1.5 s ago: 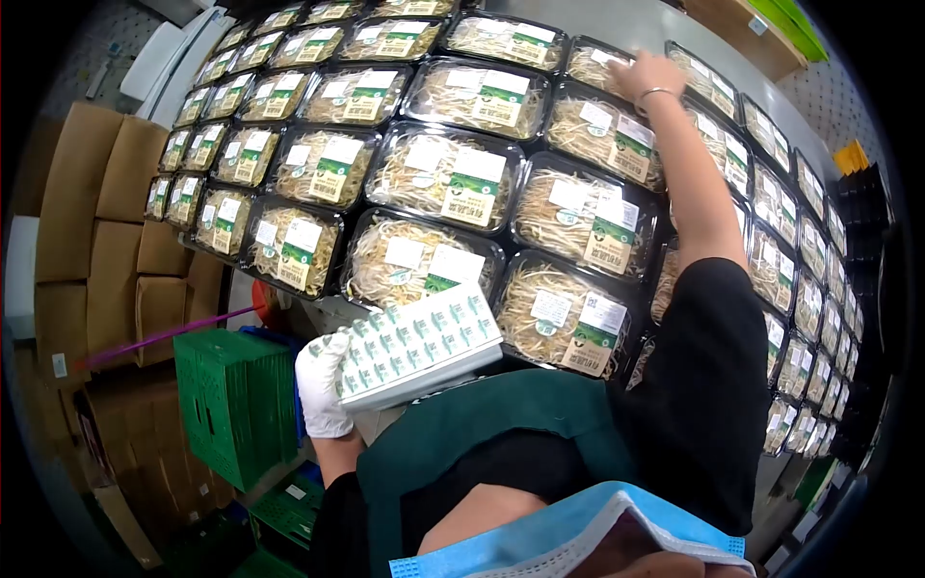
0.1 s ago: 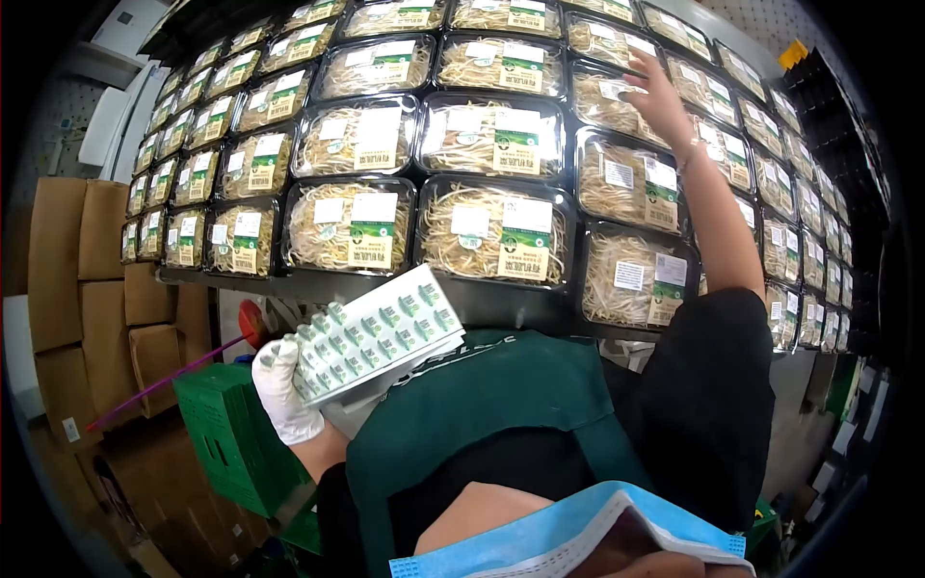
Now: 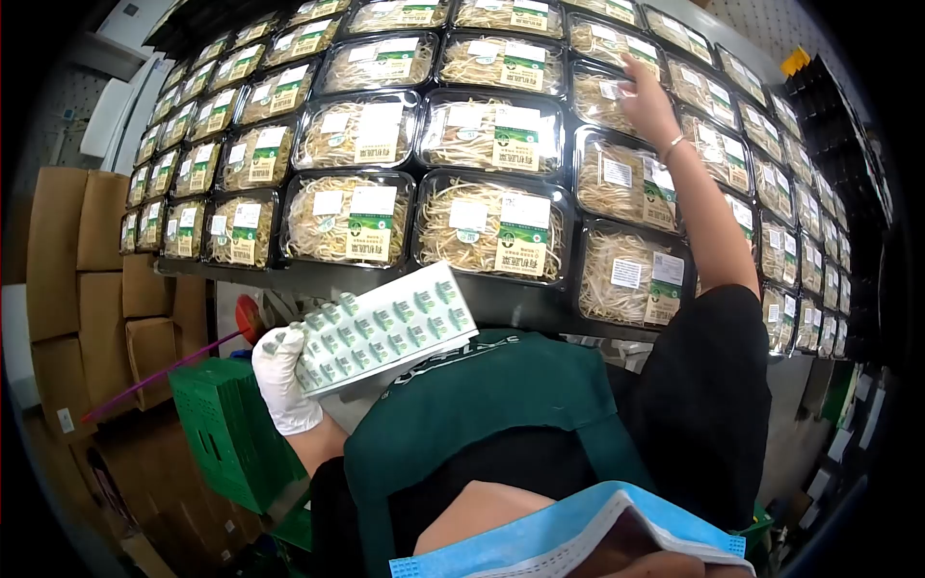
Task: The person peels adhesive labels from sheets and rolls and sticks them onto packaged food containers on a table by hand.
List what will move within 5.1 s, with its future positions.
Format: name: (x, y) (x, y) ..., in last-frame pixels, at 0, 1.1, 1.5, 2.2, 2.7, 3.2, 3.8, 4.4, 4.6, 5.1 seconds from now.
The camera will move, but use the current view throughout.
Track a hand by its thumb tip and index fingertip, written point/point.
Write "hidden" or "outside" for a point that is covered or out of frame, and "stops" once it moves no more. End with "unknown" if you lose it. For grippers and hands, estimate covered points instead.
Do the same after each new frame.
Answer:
sheet of round green stickers: (387, 332) (418, 441) (439, 426) (482, 381) (517, 371) (616, 371) (630, 382) (650, 423) (648, 405) (646, 384)
left hand: (294, 333)/(294, 332) (372, 414)/(381, 405) (378, 401)/(384, 389) (409, 372)/(415, 359) (448, 349)/(449, 340) (563, 338)/(560, 324) (593, 367)/(586, 350) (629, 429)/(633, 415) (611, 412)/(615, 396) (597, 403)/(590, 381)
right hand: (628, 99)/(624, 59) (411, 422)/(396, 415) (592, 264)/(598, 251) (654, 288)/(661, 273) (735, 319)/(754, 292) (749, 274)/(767, 238) (738, 318)/(741, 299) (652, 413)/(656, 405) (735, 181)/(738, 163) (713, 108)/(718, 97)

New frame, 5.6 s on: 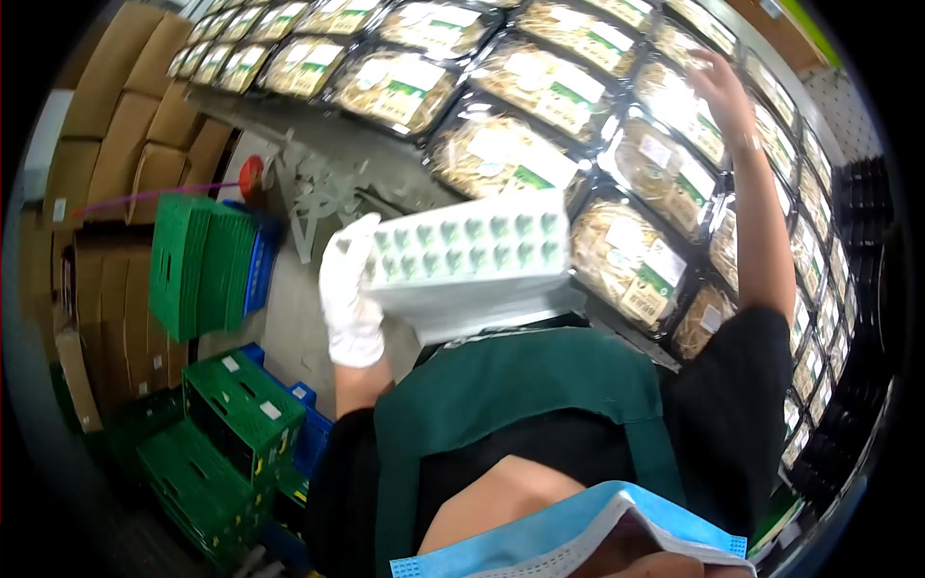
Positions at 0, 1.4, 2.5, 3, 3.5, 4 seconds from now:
sheet of round green stickers: (468, 257) (554, 327) (532, 301) (522, 305) (543, 306) (547, 333)
left hand: (362, 242)/(363, 222) (485, 296)/(487, 276) (463, 295)/(466, 286) (454, 301)/(466, 294) (483, 300)/(490, 290) (483, 337)/(490, 327)
right hand: (687, 69)/(685, 53) (633, 311)/(618, 294) (739, 35)/(755, 40) (769, 79)/(782, 79) (819, 147)/(833, 144) (795, 142)/(805, 123)

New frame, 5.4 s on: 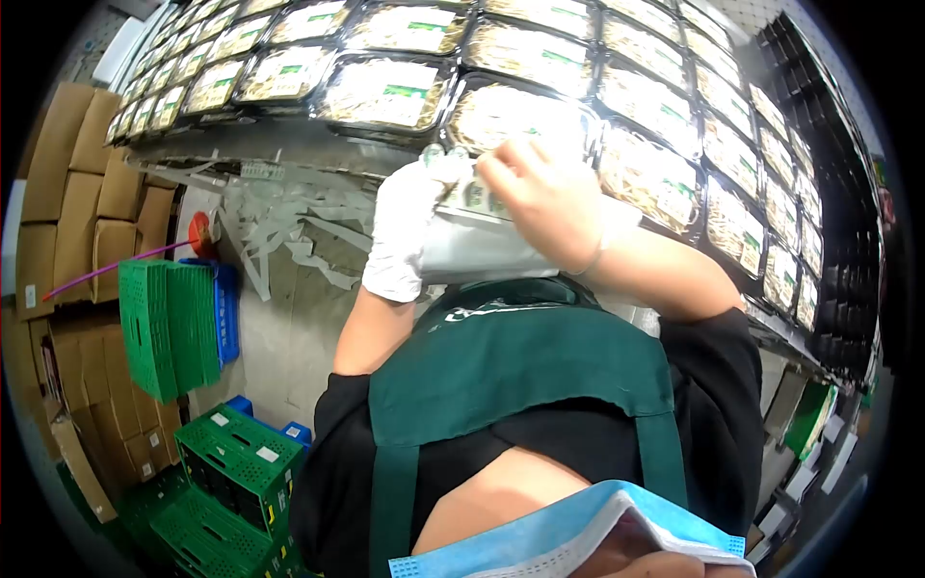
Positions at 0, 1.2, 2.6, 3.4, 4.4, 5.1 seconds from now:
sheet of round green stickers: (488, 231) (496, 242) (695, 265) (680, 242) (452, 309) (408, 284)
left hand: (450, 167)/(461, 163) (408, 216)/(410, 208) (695, 232)/(692, 208) (656, 218)/(649, 198) (397, 308)/(398, 301) (371, 180)/(383, 193)
right hand: (504, 188)/(498, 175) (647, 90)/(658, 57) (706, 219)/(709, 199) (732, 99)/(734, 104) (722, 88)/(729, 103) (727, 91)/(734, 96)

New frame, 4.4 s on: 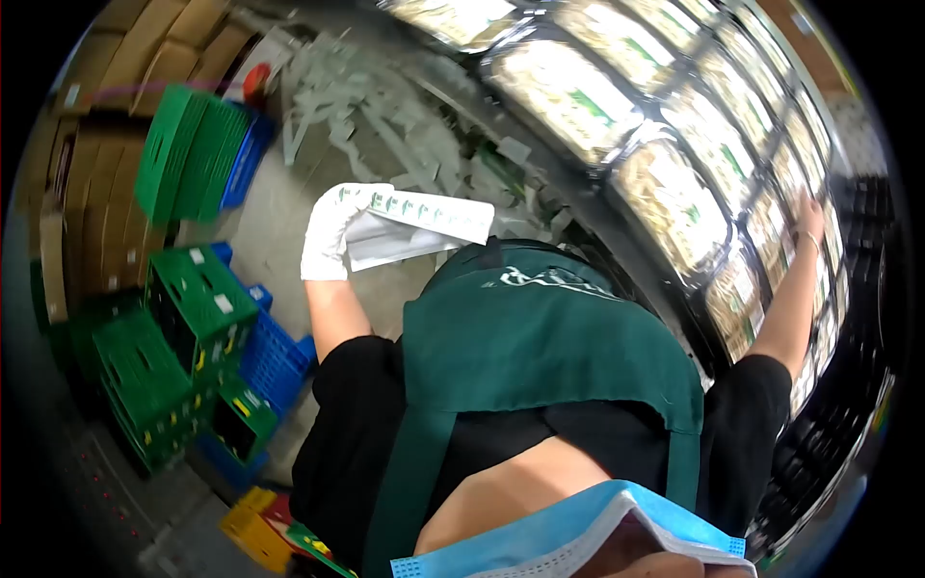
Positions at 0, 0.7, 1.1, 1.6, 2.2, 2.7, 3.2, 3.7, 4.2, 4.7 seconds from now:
sheet of round green stickers: (419, 224) (396, 187) (444, 214) (453, 232) (425, 247) (403, 243) (427, 233) (584, 209) (448, 199) (474, 243)
white square label: (513, 150) (513, 150) (513, 150) (513, 150) (494, 153) (473, 149) (508, 143) (647, 108) (814, 134) hidden
left hand: (368, 199)/(375, 194) (406, 80)/(414, 97) (500, 159)/(501, 168) (513, 152)/(519, 160) (473, 150)/(488, 158) (444, 146)/(459, 154) (479, 141)/(497, 148) (647, 164)/(631, 118) (350, 95)/(343, 93) (369, 117)/(360, 113)
right hand: (799, 180)/(800, 200) (803, 185)/(808, 196) (800, 196)/(808, 197) (785, 179)/(807, 170) (532, 234)/(559, 167) (509, 204)/(528, 158) (544, 228)/(561, 163) (702, 138)/(703, 129) (820, 127)/(821, 137) (817, 143)/(825, 152)

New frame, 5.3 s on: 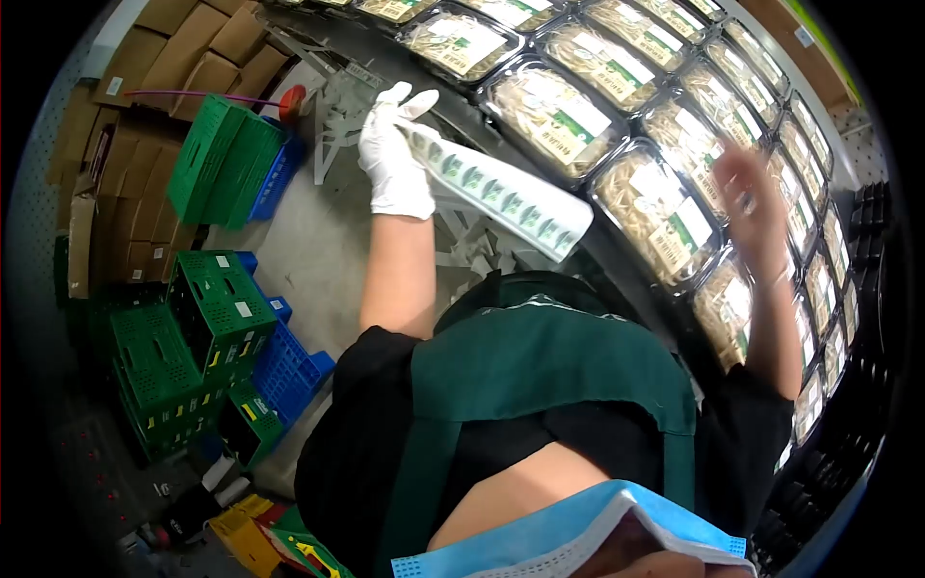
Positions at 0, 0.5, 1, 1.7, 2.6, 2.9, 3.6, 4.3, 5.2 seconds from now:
sheet of round green stickers: (499, 192) (440, 238) (537, 295) (648, 311) (639, 281) (602, 288) (610, 293) (650, 300) (702, 360)
left hand: (389, 98)/(401, 86) (306, 198)/(369, 156) (428, 240)/(421, 197) (597, 252)/(595, 231) (596, 222)/(593, 215) (543, 252)/(541, 245) (558, 250)/(566, 237) (631, 225)/(622, 219) (724, 319)/(716, 315)
right hand: (712, 182)/(720, 142) (513, 278)/(536, 223) (618, 295)/(629, 249) (726, 310)/(723, 308) (816, 157)/(813, 159) (804, 151)/(811, 151) (843, 279)/(856, 283) (812, 345)/(830, 323) (740, 343)/(747, 334)

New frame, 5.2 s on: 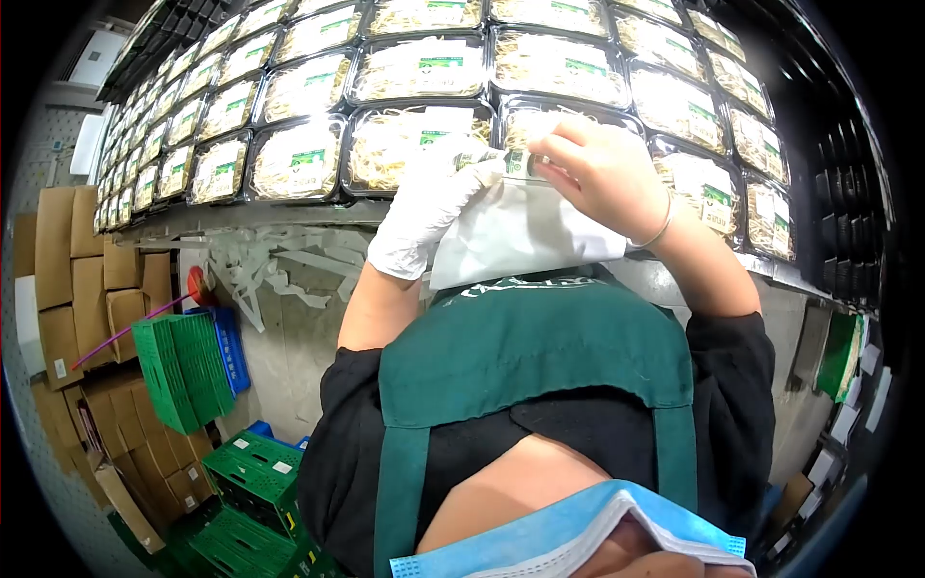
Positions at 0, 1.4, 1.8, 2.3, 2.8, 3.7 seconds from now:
sheet of round green stickers: (523, 220) (571, 223) (593, 227) (591, 215) (568, 215) (595, 175)
left hand: (498, 167)/(495, 170) (510, 160)/(503, 156) (553, 159)/(538, 164) (567, 148)/(567, 152) (481, 150)/(479, 135) (548, 134)/(539, 132)
right hand: (547, 166)/(540, 151) (770, 219)/(802, 206) (750, 139)/(761, 141) (601, 159)/(601, 138) (740, 73)/(748, 68) (731, 30)/(741, 34)

